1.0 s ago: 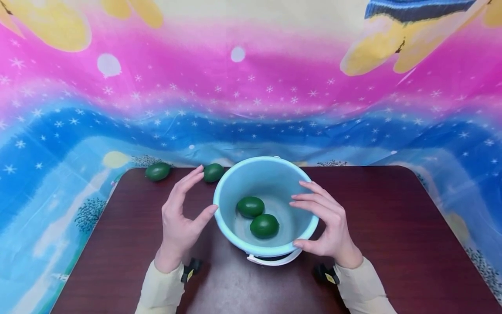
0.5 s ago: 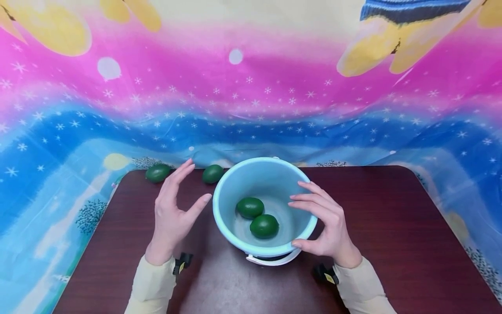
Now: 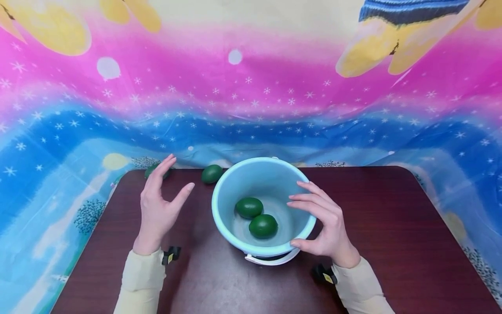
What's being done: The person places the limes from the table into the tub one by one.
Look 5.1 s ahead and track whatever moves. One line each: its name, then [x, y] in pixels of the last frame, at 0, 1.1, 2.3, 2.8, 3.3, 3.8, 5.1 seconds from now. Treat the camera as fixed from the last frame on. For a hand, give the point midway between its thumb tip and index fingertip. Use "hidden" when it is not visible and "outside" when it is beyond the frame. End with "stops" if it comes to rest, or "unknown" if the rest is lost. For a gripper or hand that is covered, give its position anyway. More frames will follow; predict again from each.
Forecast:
left hand: [186, 172] [167, 162] [159, 166] [159, 166] [160, 167] stops

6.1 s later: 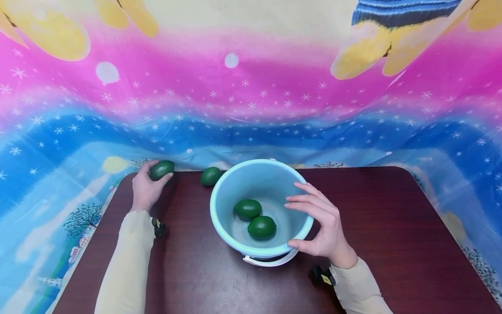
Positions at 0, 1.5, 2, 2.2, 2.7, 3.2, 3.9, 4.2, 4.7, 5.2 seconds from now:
green lime: [162, 170] [174, 163] [176, 163] [176, 162] [182, 161] [184, 165] [186, 171] stops
left hand: [166, 167] [179, 161] [181, 161] [181, 160] [187, 159] [188, 164] [189, 169] stops

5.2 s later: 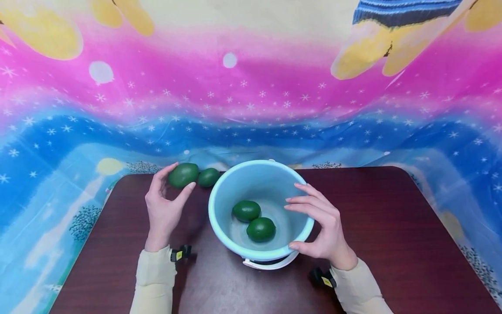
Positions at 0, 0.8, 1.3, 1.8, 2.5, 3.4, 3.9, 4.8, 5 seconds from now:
green lime: [183, 175] [182, 179] [191, 181] [200, 185] [210, 190] [217, 193] [221, 196] [227, 200] [229, 201]
left hand: [186, 175] [185, 177] [194, 182] [203, 187] [214, 192] [221, 194] [226, 196] [232, 199] [234, 200]

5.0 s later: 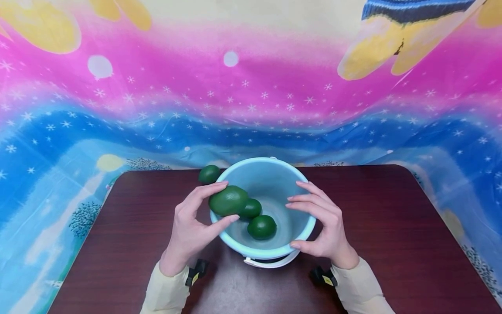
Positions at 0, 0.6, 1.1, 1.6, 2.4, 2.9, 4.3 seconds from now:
green lime: [229, 201] [232, 204] [237, 209] [239, 212] [241, 234] stops
left hand: [234, 200] [238, 204] [241, 209] [243, 212] [243, 212] [239, 208] [230, 202]

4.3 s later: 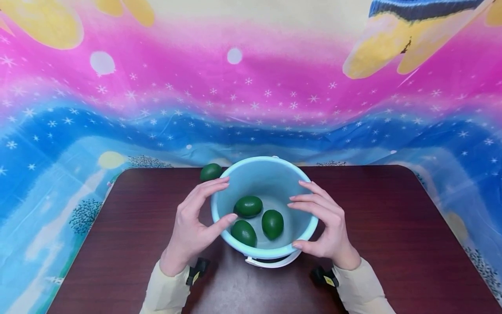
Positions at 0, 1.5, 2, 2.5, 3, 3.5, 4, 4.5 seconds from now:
left hand: [233, 201] [216, 188] [215, 187] [212, 186] [211, 183] [207, 179] [204, 175] [203, 169]

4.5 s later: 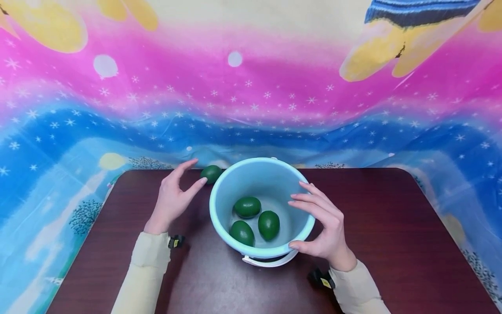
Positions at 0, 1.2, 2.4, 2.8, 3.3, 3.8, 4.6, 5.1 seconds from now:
left hand: [203, 170] [214, 167] stops

